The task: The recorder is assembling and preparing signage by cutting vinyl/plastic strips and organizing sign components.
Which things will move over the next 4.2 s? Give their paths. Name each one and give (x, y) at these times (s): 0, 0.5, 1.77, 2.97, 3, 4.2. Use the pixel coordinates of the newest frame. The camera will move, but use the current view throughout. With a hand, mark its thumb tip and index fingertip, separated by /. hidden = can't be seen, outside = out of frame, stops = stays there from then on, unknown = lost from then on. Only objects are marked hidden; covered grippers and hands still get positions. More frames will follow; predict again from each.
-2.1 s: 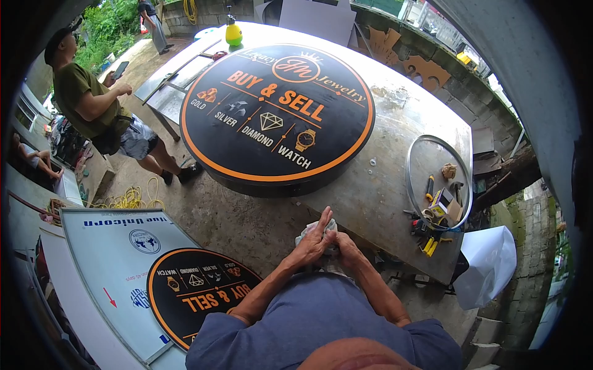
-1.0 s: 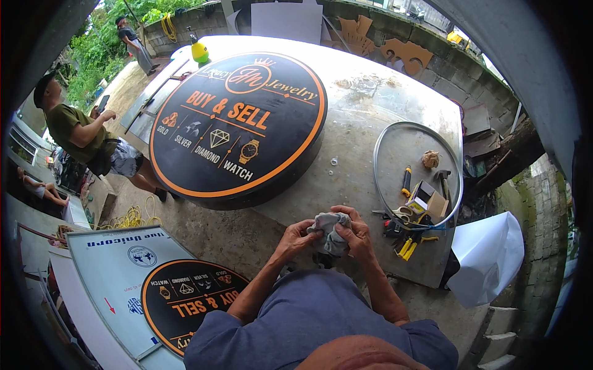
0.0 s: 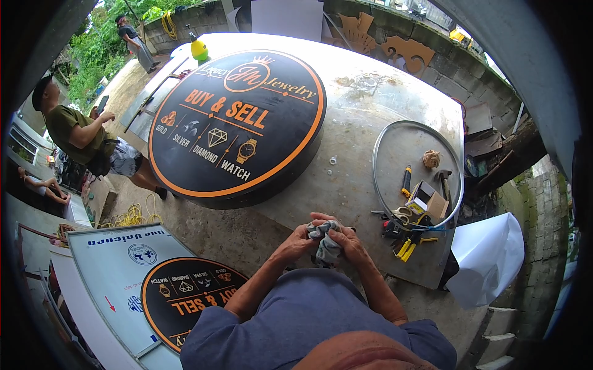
left hand: (325, 238)/(330, 232) (322, 229)/(326, 220) (328, 241)/(330, 235) (317, 225)/(325, 215) (316, 223)/(325, 216) (318, 222)/(319, 211)
right hand: (330, 232)/(317, 226) (328, 229)/(316, 216) (332, 238)/(315, 217) (338, 228)/(337, 227) (340, 226)/(339, 226) (341, 222)/(332, 214)

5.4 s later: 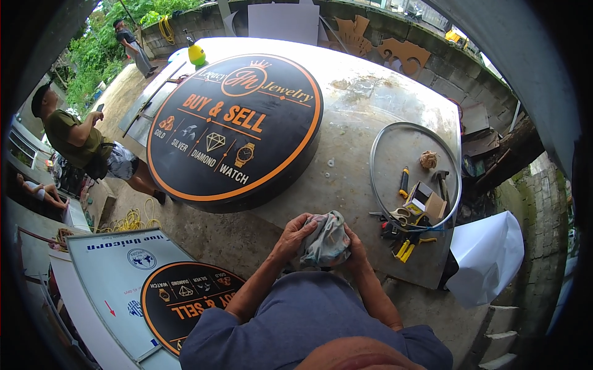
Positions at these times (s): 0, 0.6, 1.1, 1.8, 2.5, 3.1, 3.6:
grey patterned rag: (325, 240) (325, 238) (325, 239) (336, 234) (328, 234) (325, 241) (336, 247)
left hand: (316, 222)/(322, 221) (309, 225)/(316, 217) (312, 236)/(319, 210) (310, 228)/(312, 214) (332, 235)/(335, 228) (323, 231)/(327, 235) (333, 233)/(338, 236)
right hand: (345, 224)/(330, 223) (354, 220)/(339, 219) (349, 229)/(338, 223) (364, 223)/(352, 214) (344, 232)/(331, 215) (337, 230)/(336, 221) (351, 246)/(339, 239)

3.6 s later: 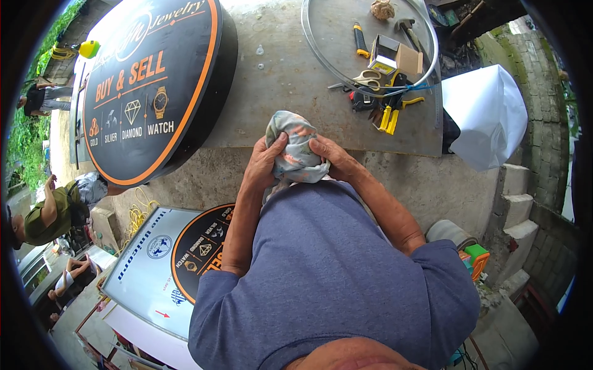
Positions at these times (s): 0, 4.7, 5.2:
grey patterned rag: (296, 148) (359, 127) (359, 127)
left hand: (284, 134)/(293, 134) outside/(110, 368) (249, 205)/(250, 203)

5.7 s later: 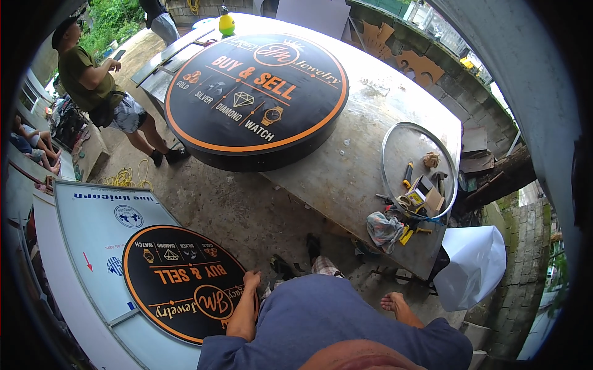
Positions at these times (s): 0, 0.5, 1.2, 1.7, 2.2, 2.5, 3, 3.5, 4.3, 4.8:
left hand: (259, 272)/(257, 271) (264, 267)/(265, 268) (270, 253)/(270, 257) (278, 262)/(274, 265) (285, 252)/(283, 256) (277, 257)/(277, 260) (282, 258)/(277, 260) (285, 254)/(281, 258) stops
right hand: (388, 295)/(385, 297) (437, 281)/(434, 284) (433, 269)/(423, 275) stops

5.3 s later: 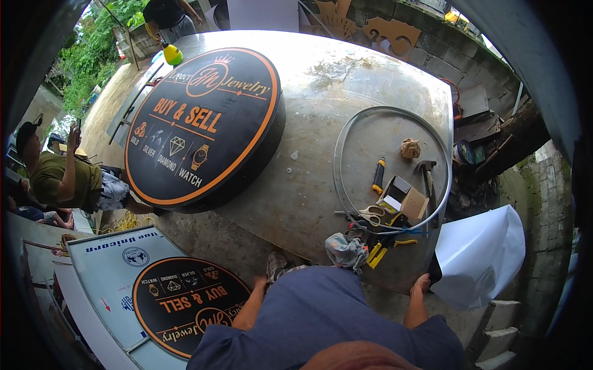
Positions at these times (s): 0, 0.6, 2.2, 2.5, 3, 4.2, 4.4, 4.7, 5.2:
left hand: (266, 274)/(265, 277) (271, 274)/(269, 278) (231, 279)/(233, 280) (225, 281)/(228, 283) (220, 275)/(222, 278) (79, 253)/(87, 252) (79, 250)/(85, 245) (179, 196)/(195, 198) (291, 229)/(296, 224)
right hand: (428, 275)/(420, 280) (427, 263)/(421, 267) (318, 277)/(318, 277) (318, 260)/(319, 263) (331, 263)/(334, 270) (323, 266)/(328, 275) (325, 267)/(328, 276) (318, 259)/(320, 267) (419, 237)/(420, 228)

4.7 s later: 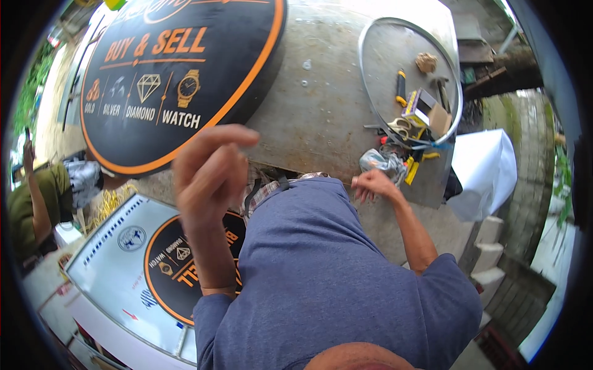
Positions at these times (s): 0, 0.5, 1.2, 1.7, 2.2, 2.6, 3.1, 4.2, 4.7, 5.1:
coiled metal strip: (410, 82) (410, 83) (422, 87) (441, 75) (446, 69) (444, 67) (442, 71) (442, 73) (433, 72) (429, 76)
blue plastic tie: (423, 143) (431, 143) (444, 138) (472, 107) (476, 96) (475, 95) (461, 97) (462, 115) (449, 119) (440, 122)
left hand: (223, 153)/(248, 147) (344, 155)/(345, 147) (425, 152)/(424, 136) (455, 110)/(453, 99) (462, 102)/(450, 89) (465, 102)/(454, 91) (452, 106)/(448, 91) (446, 119)/(442, 110) (435, 131)/(433, 121) (423, 132)/(423, 123)
right hand: (355, 181)/(356, 189) (442, 151)/(442, 143) (449, 135)/(445, 137) (488, 110)/(482, 115) (496, 111)/(489, 109) (503, 117)/(496, 115) (523, 138)/(518, 132) (462, 123)/(466, 119) (452, 125)/(455, 127) (443, 129)/(443, 123)

